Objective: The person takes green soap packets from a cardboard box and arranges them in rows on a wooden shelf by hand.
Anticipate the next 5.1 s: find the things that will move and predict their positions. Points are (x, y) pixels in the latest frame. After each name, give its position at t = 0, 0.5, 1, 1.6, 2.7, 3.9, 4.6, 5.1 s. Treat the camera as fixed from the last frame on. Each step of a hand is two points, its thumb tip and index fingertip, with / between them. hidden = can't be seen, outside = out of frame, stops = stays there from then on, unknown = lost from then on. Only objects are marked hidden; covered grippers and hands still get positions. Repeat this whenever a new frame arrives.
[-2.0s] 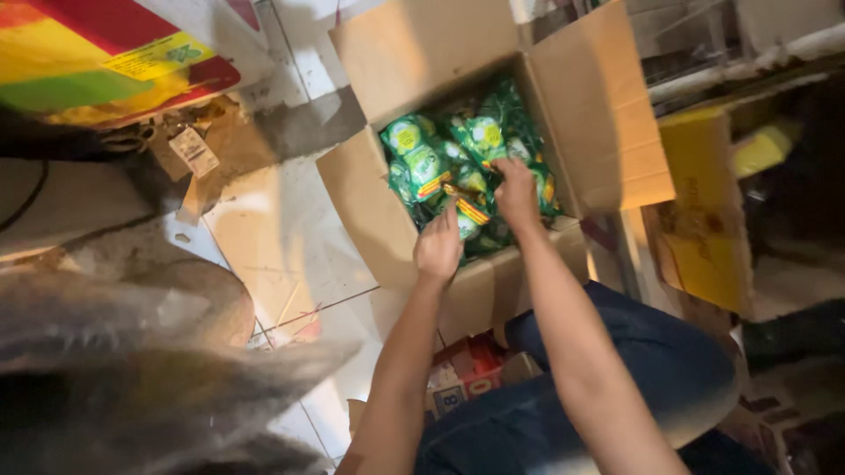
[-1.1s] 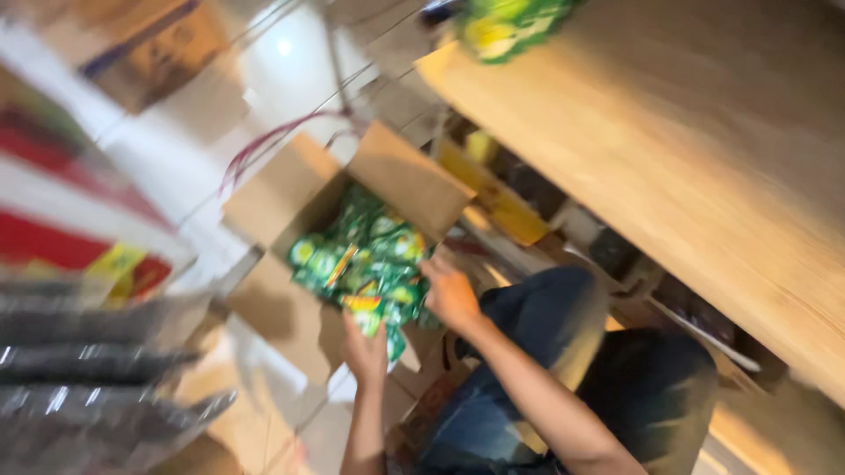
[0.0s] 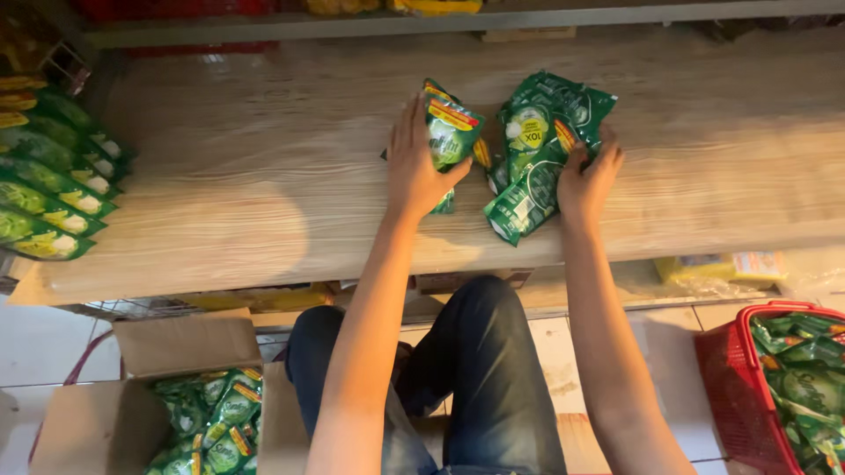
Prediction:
green Sunlight soap packet: (449, 132) (441, 122) (397, 122) (382, 126) (407, 159) (431, 131) (456, 234) (388, 289)
green Sunlight soap packet: (442, 198) (445, 181) (404, 165) stops
green Sunlight soap packet: (526, 205) (523, 190) (547, 169) (558, 181) stops
bunch of green soap packets: (552, 125) (558, 109) (567, 108) (556, 117) stops
left hand: (468, 164)/(423, 98) (447, 152)/(408, 113) (405, 146)/(377, 130) (372, 150)/(353, 142) (383, 155)/(389, 156) (435, 185)/(433, 153) (434, 270)/(433, 241) (396, 290)/(396, 262)
right hand: (580, 147)/(600, 125) (512, 194)/(548, 111) (512, 162)/(514, 133) (435, 178)/(432, 148) (456, 175)/(464, 181) (454, 178)/(455, 147) (478, 272)/(488, 228) (438, 269)/(437, 268)

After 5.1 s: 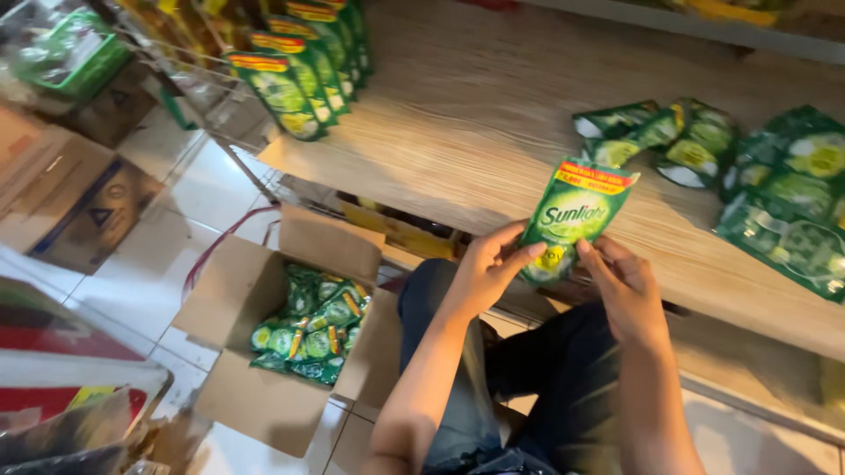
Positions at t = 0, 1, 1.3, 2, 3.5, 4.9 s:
green Sunlight soap packet: (570, 222) (381, 59) (372, 40) (364, 36) outside outside
green Sunlight soap packet: (636, 137) (636, 137) (636, 137) (636, 137) (608, 138) (579, 128)
left hand: (539, 248)/(541, 225) (383, 150)/(371, 117) (386, 147)/(374, 116) (384, 148)/(374, 117) (551, 181)/(546, 178) (527, 174)/(522, 177)
right hand: (580, 243)/(576, 244) (398, 102)/(407, 85) (390, 90)/(400, 69) (394, 99)/(404, 51) (650, 137)/(631, 132) (543, 220)/(566, 141)

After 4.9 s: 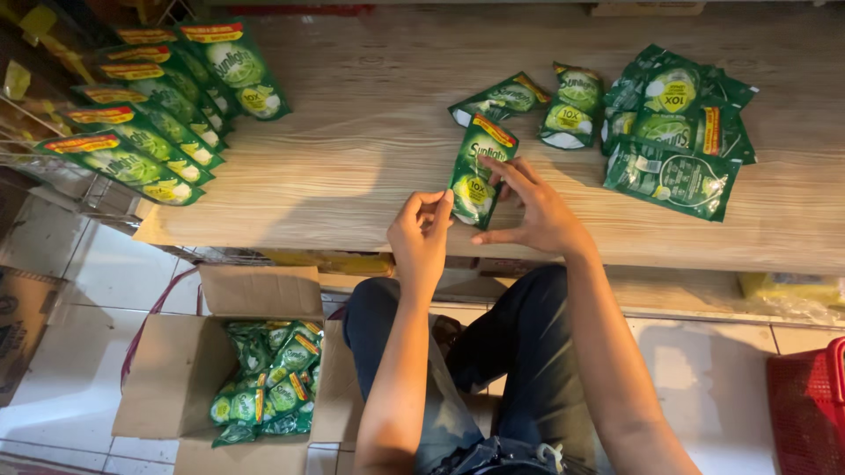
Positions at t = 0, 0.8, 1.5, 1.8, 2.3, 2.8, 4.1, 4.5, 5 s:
green Sunlight soap packet: (479, 172) (444, 168) (455, 170) (462, 174) (462, 178) (453, 179) (247, 138) (227, 102) (215, 87)
left hand: (451, 198)/(447, 200) (446, 201)/(438, 199) (467, 201)/(440, 188) (462, 204)/(436, 197) (470, 211)/(450, 200) (467, 214)/(442, 203) (274, 183)/(252, 158) (277, 186)/(261, 163) (275, 185)/(252, 162)
right hand: (477, 242)/(481, 159) (489, 206)/(488, 180) (508, 190)/(512, 181) (512, 192)/(516, 182) (509, 200)/(508, 184) (507, 198)/(505, 185) (300, 132)/(302, 138) (278, 107)/(283, 117) (310, 134)/(313, 112)

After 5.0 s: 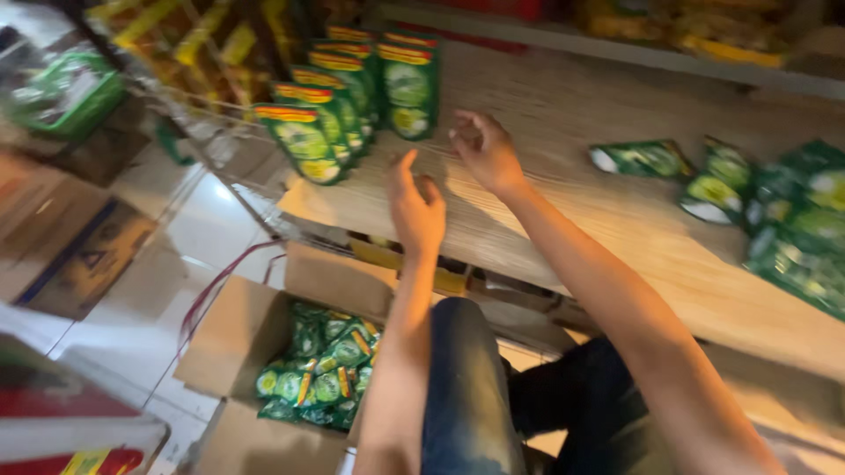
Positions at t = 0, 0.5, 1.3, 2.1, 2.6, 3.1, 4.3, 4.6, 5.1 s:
green Sunlight soap packet: (640, 158) (635, 143) (592, 167) (573, 202) (567, 213) (580, 182) (614, 202) (618, 205) (591, 212)
left hand: (422, 176)/(410, 151) (420, 166)/(415, 147) (554, 184)/(549, 178) (549, 188)/(541, 158) (520, 172)/(512, 166) (543, 138)/(538, 137) (573, 243)/(579, 222) (572, 240)/(567, 212) (537, 238)/(534, 205)
right hand: (454, 135)/(460, 115) (585, 181)/(595, 143) (580, 201)/(593, 183) (611, 192)/(589, 183) (603, 204)/(598, 188) (615, 181)/(613, 165) (602, 244)/(609, 218) (611, 247)/(625, 215) (600, 204)/(590, 214)

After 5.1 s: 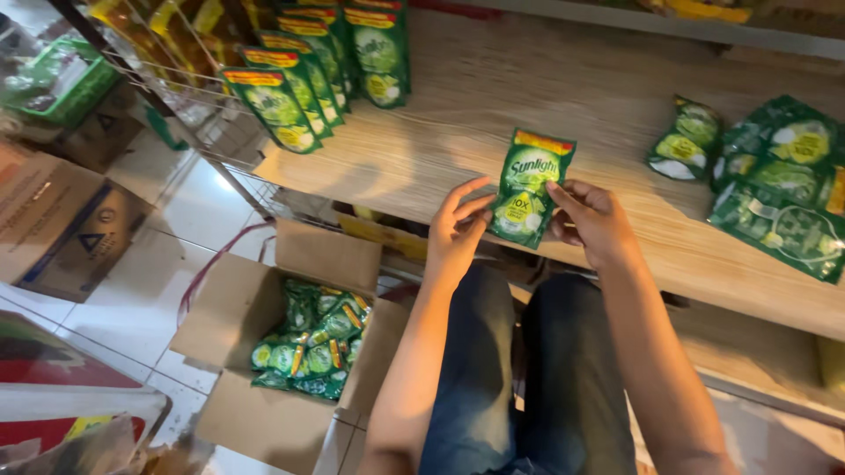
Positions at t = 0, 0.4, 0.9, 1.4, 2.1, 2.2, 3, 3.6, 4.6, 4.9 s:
green Sunlight soap packet: (531, 187) (401, 119) (362, 90) (355, 57) stops
green Sunlight soap packet: (685, 140) (685, 140) (685, 140) (685, 140) (593, 141) (571, 157) (565, 168) (574, 178) (574, 175) (566, 177)
left hand: (488, 216)/(485, 184) (365, 163)/(353, 138) (368, 173)/(364, 146) (366, 165)/(363, 142) (518, 183)/(508, 153) (514, 184)/(514, 149) (537, 172)/(532, 142) (567, 237)/(558, 184) (551, 226)/(541, 176) (548, 174)/(531, 152)
right hand: (549, 183)/(542, 194) (431, 122)/(429, 127) (379, 129)/(387, 118) (400, 138)/(409, 111) (559, 196)/(567, 172) (560, 211)/(565, 188) (561, 222)/(578, 182) (598, 225)/(604, 197) (599, 227)/(622, 189) (617, 215)/(618, 192)

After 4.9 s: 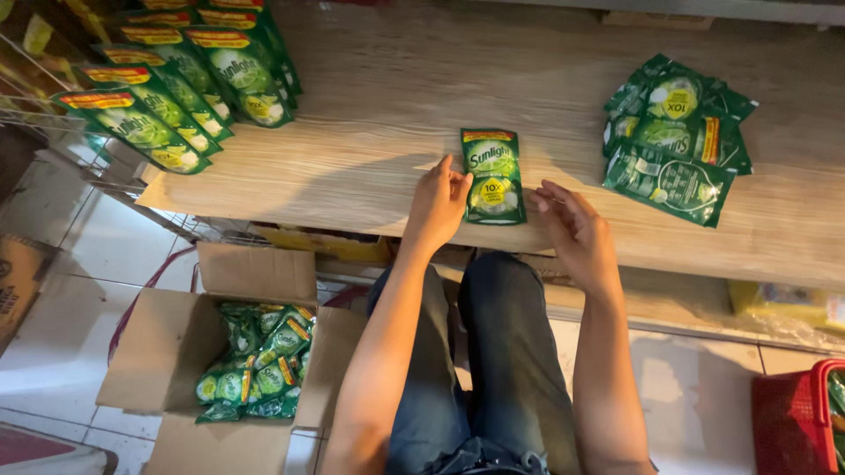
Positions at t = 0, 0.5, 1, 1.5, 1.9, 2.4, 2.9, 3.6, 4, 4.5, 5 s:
green Sunlight soap packet: (492, 175) (499, 167) (521, 181) (513, 210) (481, 195) (302, 159) (247, 136) (211, 139) stops
green Sunlight soap packet: (668, 185) (668, 185) (668, 185) (668, 185) (668, 185) (668, 185) (668, 185) (668, 185) (668, 191) (574, 205) (555, 200)
left hand: (474, 174)/(456, 152) (480, 164)/(476, 157) (498, 174)/(498, 150) (513, 161)/(516, 151) (437, 139)/(458, 137) (310, 210)/(265, 171) (314, 207)/(270, 174) (352, 191)/(315, 151) (476, 198)/(443, 160) (505, 219)/(508, 197) (501, 226)/(511, 209)
right hand: (542, 211)/(542, 186) (556, 197)/(555, 172) (556, 167)/(561, 158) (548, 167)/(552, 158) (508, 195)/(501, 201) (341, 153)/(347, 163) (302, 161)/(308, 150) (403, 204)/(402, 181) (582, 184)/(622, 144) (522, 244)/(542, 199) (523, 251)/(528, 208)

